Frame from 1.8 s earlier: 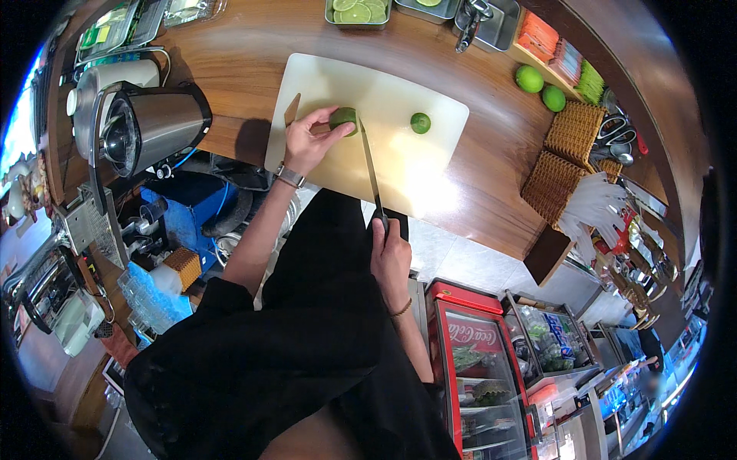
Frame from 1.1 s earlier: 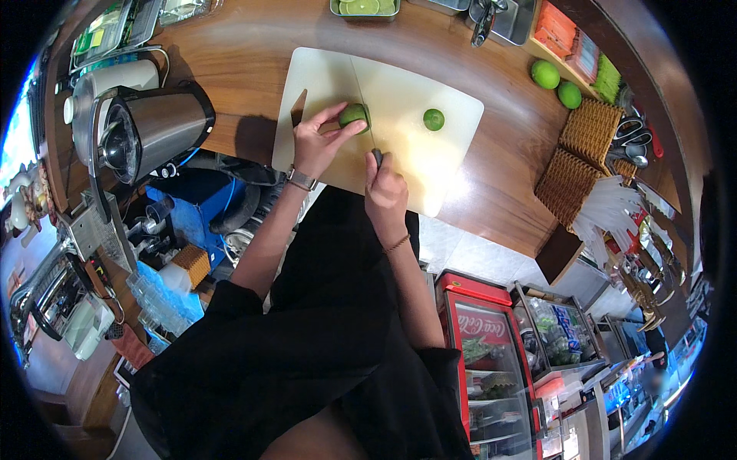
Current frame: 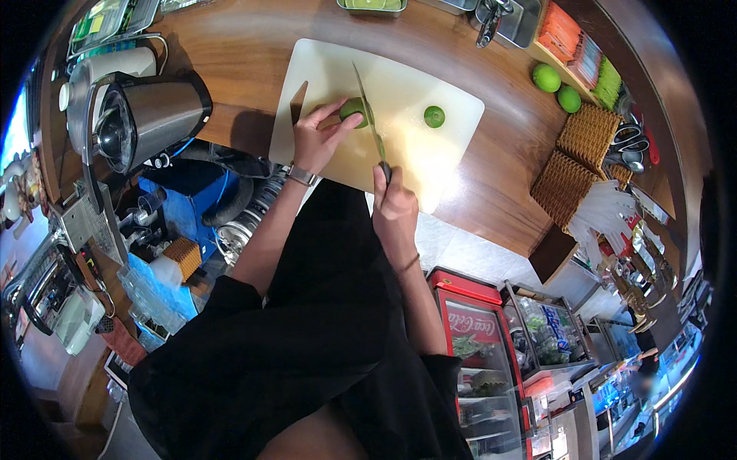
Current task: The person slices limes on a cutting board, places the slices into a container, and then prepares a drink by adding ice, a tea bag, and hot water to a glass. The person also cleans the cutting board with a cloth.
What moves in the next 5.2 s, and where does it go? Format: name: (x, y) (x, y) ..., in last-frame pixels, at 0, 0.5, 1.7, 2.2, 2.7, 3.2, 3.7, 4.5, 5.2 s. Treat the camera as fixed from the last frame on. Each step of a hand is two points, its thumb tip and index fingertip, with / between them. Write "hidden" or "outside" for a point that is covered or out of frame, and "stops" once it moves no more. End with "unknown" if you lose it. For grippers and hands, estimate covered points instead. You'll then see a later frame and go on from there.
kitchen knife with black handle: (375, 132) (376, 151) (371, 124) (385, 181) (370, 129) (387, 149) (374, 183) (348, 123) (368, 181)
large lime piece: (354, 112) (352, 112) (354, 113) (353, 112) (354, 114) (353, 112) (340, 114) stops
left hand: (357, 120)/(344, 100) (357, 119)/(343, 102) (355, 122)/(347, 100) (355, 121)/(347, 101) (355, 123)/(348, 101) (357, 121)/(349, 103) (343, 122)/(334, 105) stops
right hand: (376, 171)/(387, 179) (371, 187)/(386, 191) (370, 156)/(382, 161) (386, 220)/(397, 225) (366, 166)/(381, 171) (387, 188)/(397, 192) (374, 219)/(388, 228) (348, 156)/(363, 164) (369, 218)/(383, 226)

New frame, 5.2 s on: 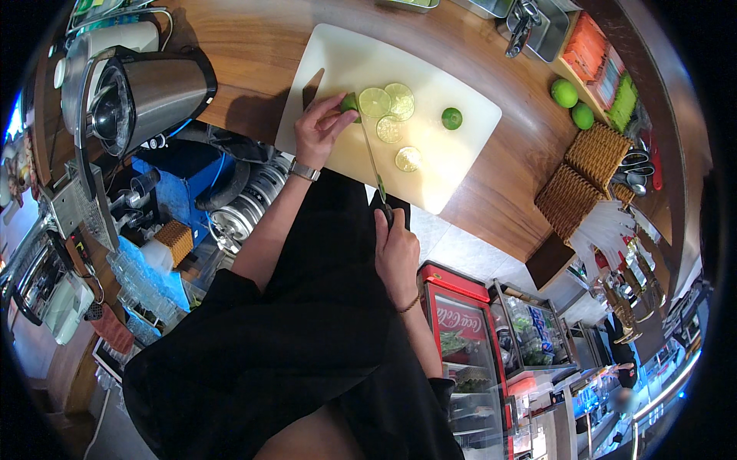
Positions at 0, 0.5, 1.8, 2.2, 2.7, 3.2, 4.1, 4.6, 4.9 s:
kitchen knife with black handle: (378, 177) (370, 158) (362, 128) (361, 121) (370, 157) (415, 178) (413, 182) (401, 210) (387, 179)
left hand: (352, 117)/(344, 95) (350, 117)/(345, 95) (351, 117)/(345, 98) (353, 119)/(347, 98) (351, 120)/(346, 99) (364, 121)/(356, 93) (388, 137)/(393, 131) (373, 146)/(409, 92) (377, 150)/(387, 93)
right hand: (377, 215)/(390, 223) (367, 188)/(382, 197) (358, 165)/(372, 171) (357, 155)/(372, 160) (370, 194)/(383, 202) (409, 211)/(414, 217) (414, 216)/(433, 217) (408, 237)/(392, 245) (396, 204)/(381, 215)

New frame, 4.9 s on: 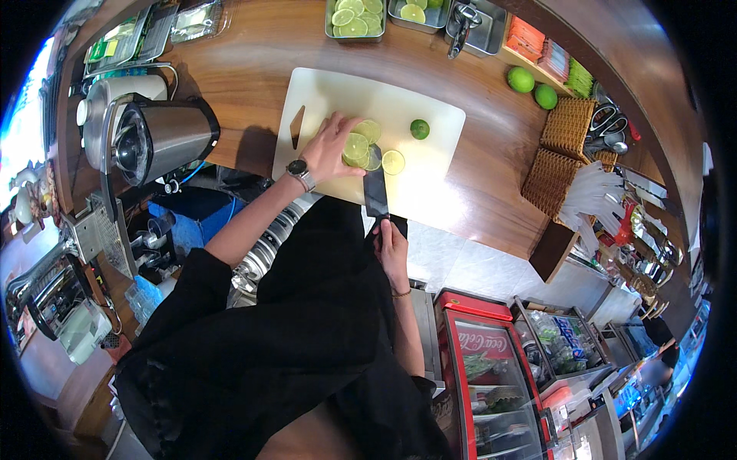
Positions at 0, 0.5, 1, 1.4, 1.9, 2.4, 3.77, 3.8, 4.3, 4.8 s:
kitchen knife with black handle: (377, 199) (369, 152) (378, 117) (436, 224) (448, 193) (469, 228) (414, 184) (411, 184) (281, 199) (451, 187)
small lime end piece: (419, 129) (419, 129) (419, 129) (419, 129) (419, 129) (419, 129) (380, 139) (378, 139) (216, 191) hidden
bunch of lime slices: (362, 145) (354, 99) (361, 6) (354, 9) (354, 9) (354, 9) hidden hidden hidden hidden
left hand: (361, 172)/(360, 119) (367, 130)/(347, 76) (367, 27)/(359, 5) (400, 171)/(407, 146) (393, 146)/(390, 137) (402, 53)/(396, 31) (392, 139)/(385, 130) (392, 139)/(385, 130) (234, 186)/(224, 187) (269, 206)/(256, 203)
right hand: (387, 221)/(376, 234) (382, 171)/(369, 191) (399, 138)/(385, 163) (446, 251)/(430, 267) (459, 217)/(446, 235) (472, 253)/(452, 263) (428, 200)/(427, 217) (424, 197)/(424, 215) (301, 206)/(323, 206) (468, 214)/(463, 229)

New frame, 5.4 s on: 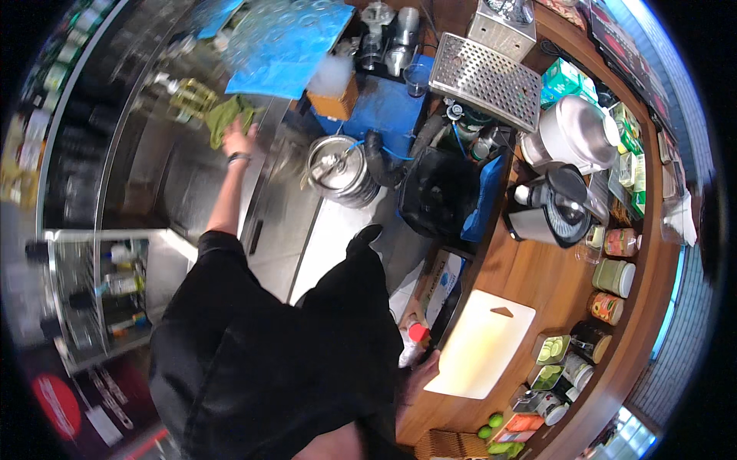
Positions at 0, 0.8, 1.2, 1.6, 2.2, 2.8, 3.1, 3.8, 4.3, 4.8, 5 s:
kitchen knife with black handle: (431, 323) (402, 181) (428, 337) (447, 413) (457, 422) (457, 422) (457, 422) (457, 422) (457, 422) hidden hidden
green cloth: (228, 117) (414, 200) (462, 235) (468, 380) (475, 374) (444, 307) (482, 368) (458, 251) (477, 377) stops
metal container of lime slices: (552, 348) (552, 348) (552, 348) (552, 348) (552, 348) (552, 348) (552, 348) (552, 348) (552, 348) (571, 359) (552, 360)
left hand: (255, 125)/(238, 116) (401, 200)/(402, 195) (472, 231)/(470, 220) (473, 386)/(479, 368) (494, 302)/(512, 297) (494, 298)/(510, 297) (493, 305)/(509, 301) (435, 308)/(453, 304) (494, 331)/(514, 321) (361, 280)/(365, 270) (290, 260)/(287, 247)
right hand: (436, 351)/(422, 356) (390, 230)/(405, 217) (413, 352)/(421, 361) (430, 413)/(427, 421) (477, 367)/(487, 374) (430, 310)/(446, 312) (480, 366)/(495, 372) (477, 263)/(485, 262) (501, 390)/(505, 393) (552, 352)/(549, 363) (516, 339)/(522, 334)

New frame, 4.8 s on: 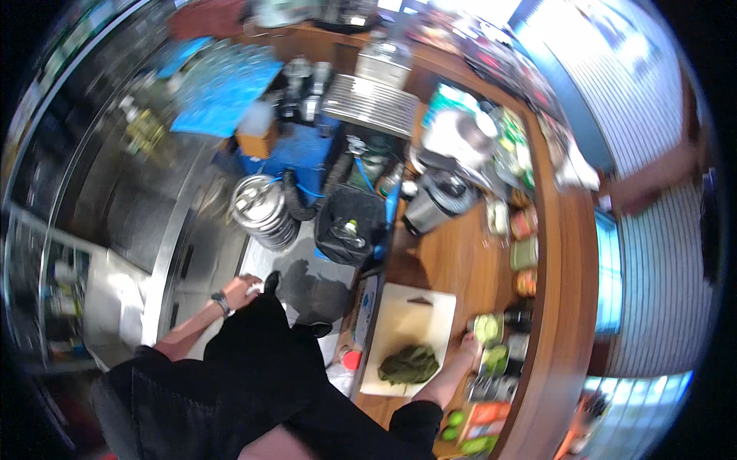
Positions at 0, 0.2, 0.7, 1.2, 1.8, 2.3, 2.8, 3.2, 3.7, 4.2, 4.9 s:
metal container of lime slices: (486, 330) (459, 320) (292, 234) (138, 215) (86, 231) (86, 231) (86, 245) (86, 283) (85, 280) (79, 259) (95, 238)
sliding steel ice bin lid: (132, 224) (132, 224) (114, 228) (102, 172) (95, 164) stops
metal ice scoop: hidden hidden hidden (113, 253) (113, 253) (119, 259) hidden hidden hidden hidden (120, 239)
left hand: (259, 292)/(262, 283) (194, 280)/(191, 269) (113, 253)/(110, 267) (106, 209)/(120, 220) (86, 247)/(95, 249) (97, 242)/(89, 237) (102, 268)/(84, 247) (105, 305)/(81, 284) (103, 299)/(80, 281) (95, 278)/(72, 259) (105, 249)/(88, 235)
right hand: (464, 332)/(465, 343) (417, 316)/(422, 312) (300, 252)/(302, 256) (150, 200)/(151, 206) (94, 223)/(96, 224) (133, 259)/(141, 252) (97, 215)/(91, 208) (97, 246)/(98, 245) (91, 227)/(87, 227) (110, 245)/(112, 244) (137, 246)/(125, 240)

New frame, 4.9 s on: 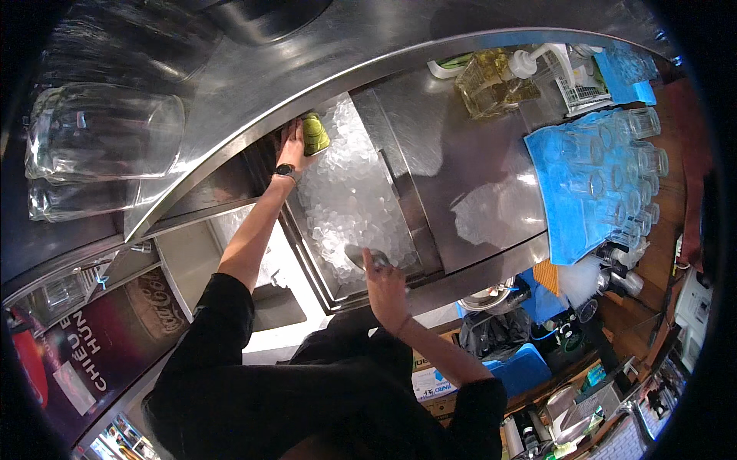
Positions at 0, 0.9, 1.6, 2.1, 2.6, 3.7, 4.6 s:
sliding steel ice bin lid: (447, 172) (447, 172) (407, 211) (358, 203) (353, 198) hidden hidden
metal ice scoop: (364, 258) (334, 234) (338, 241) hidden hidden hidden hidden
left hand: (314, 157)/(298, 118) (306, 182)/(303, 164) (374, 186)/(373, 178) (304, 215)/(300, 207) (286, 272)/(275, 257) (442, 430)/(455, 428) (470, 441)/(480, 437)
right hand: (377, 270)/(367, 247) (329, 256)/(327, 230) (358, 301)/(365, 281) (513, 256)/(526, 243) unknown

